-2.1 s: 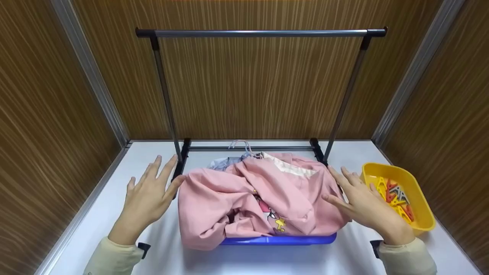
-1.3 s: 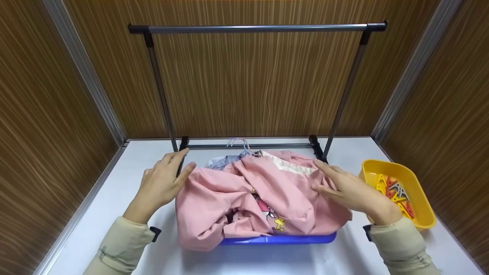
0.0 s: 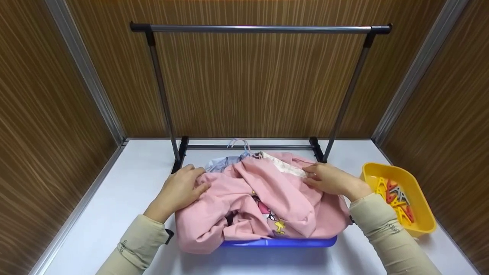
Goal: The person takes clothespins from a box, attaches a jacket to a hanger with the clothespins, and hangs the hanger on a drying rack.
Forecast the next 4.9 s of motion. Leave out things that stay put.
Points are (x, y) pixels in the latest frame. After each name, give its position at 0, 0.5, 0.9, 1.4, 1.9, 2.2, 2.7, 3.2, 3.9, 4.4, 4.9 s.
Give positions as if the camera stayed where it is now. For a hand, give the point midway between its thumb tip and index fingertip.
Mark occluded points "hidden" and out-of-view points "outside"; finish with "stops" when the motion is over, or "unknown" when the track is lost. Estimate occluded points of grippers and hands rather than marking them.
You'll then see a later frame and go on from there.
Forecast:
pink hanger: (253, 155) (253, 155) (253, 155) (252, 154) (254, 147) (257, 143) (264, 138) (270, 138) (276, 140) (276, 135) (277, 128)
left hand: (211, 179) (213, 184) (213, 186) (213, 186) (212, 178) (211, 177) (213, 174) (217, 172) (217, 172) (215, 168) (211, 163)
right hand: (304, 175) (305, 176) (305, 176) (305, 176) (306, 175) (306, 170) (308, 158) (304, 152) (305, 155) (309, 150) (313, 143)

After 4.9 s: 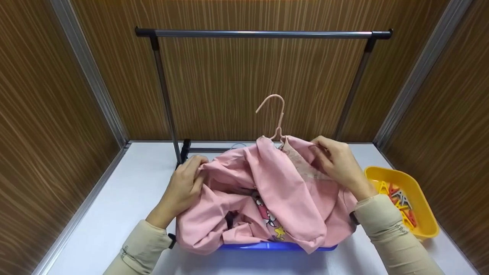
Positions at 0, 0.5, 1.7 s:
left hand: (213, 166) (209, 164) (190, 184)
right hand: (315, 146) (320, 145) (322, 153)

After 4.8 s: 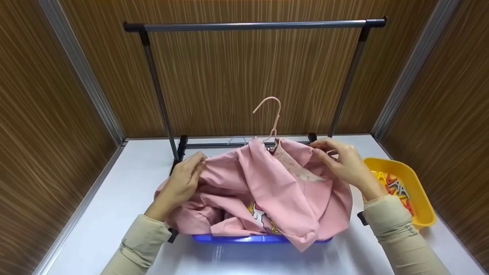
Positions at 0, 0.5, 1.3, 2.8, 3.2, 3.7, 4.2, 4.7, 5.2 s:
right hand: (316, 148) (342, 144) (380, 154) (377, 186) (377, 187) (377, 188) (379, 186) (382, 182) (383, 177)

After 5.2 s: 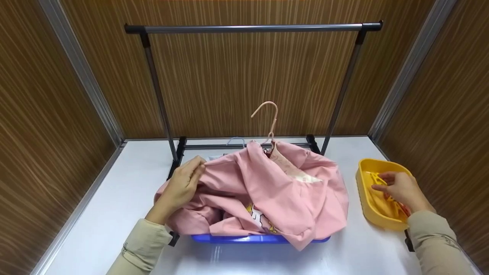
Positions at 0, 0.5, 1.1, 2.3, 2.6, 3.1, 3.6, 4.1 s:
yellow clothespin: (378, 180) (380, 169) (374, 162) (356, 154) (344, 153) (318, 151) (307, 150) (301, 152)
right hand: (379, 179) (380, 168) (377, 163) (364, 155) (354, 153) (329, 149) (315, 148) (309, 150)

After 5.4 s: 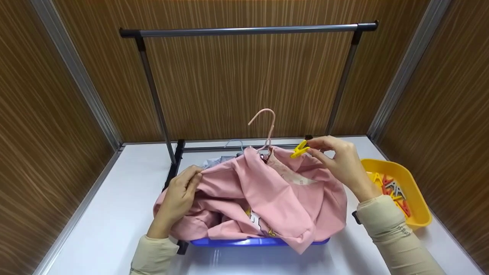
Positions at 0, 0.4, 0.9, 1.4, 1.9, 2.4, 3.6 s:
right hand: (313, 147) (314, 150) (320, 151) (326, 149) (335, 148) (343, 148) (375, 154)

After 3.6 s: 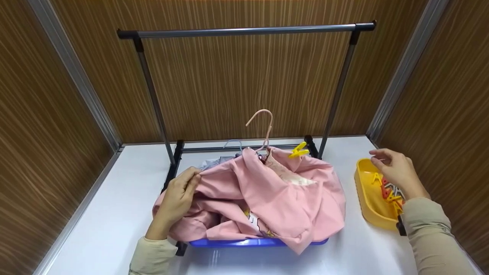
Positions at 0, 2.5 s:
right hand: (374, 154) (390, 194)

